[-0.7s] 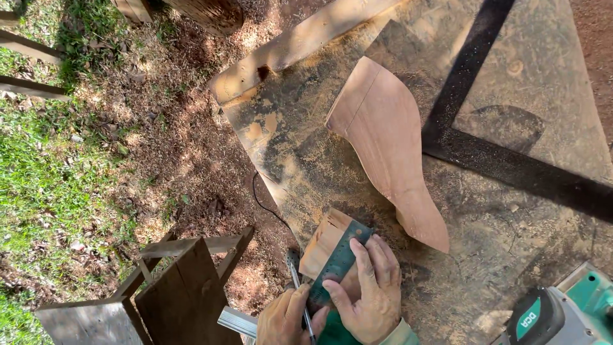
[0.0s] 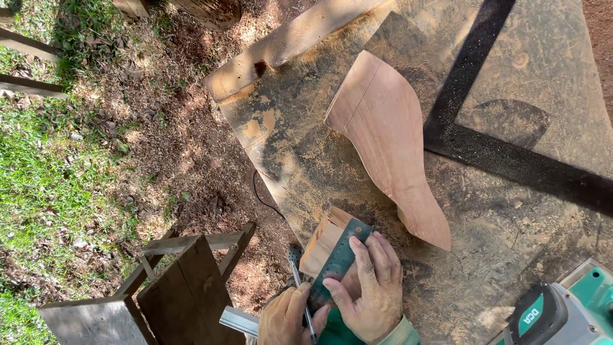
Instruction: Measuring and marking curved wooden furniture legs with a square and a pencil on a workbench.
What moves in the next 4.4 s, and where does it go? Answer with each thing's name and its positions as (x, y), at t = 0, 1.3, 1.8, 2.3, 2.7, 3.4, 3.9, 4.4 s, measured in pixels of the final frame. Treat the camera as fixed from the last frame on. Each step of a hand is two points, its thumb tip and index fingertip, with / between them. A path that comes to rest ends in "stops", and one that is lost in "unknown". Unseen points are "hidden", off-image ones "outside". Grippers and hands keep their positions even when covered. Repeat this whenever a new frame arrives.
small try square with silver handle: (324, 281) (332, 297) (332, 294) (329, 303) (338, 287) (343, 272) (344, 271) (337, 291)
ballpoint pen: (302, 297) (312, 288) (311, 285) (301, 296) (306, 325) (338, 277) (341, 277) (314, 323)
left hand: (329, 309)/(312, 287) (335, 312)/(318, 294) (328, 314)/(318, 288) (332, 324)/(313, 296) (320, 323)/(314, 306) (349, 282)/(350, 261) (351, 281)/(352, 260) (325, 317)/(327, 304)
right hand: (326, 281)/(354, 240) (340, 279)/(367, 242) (336, 282)/(364, 242) (344, 279)/(371, 241) (347, 274)/(376, 236) (346, 278)/(370, 240) (346, 276)/(367, 240) (345, 276)/(375, 239)

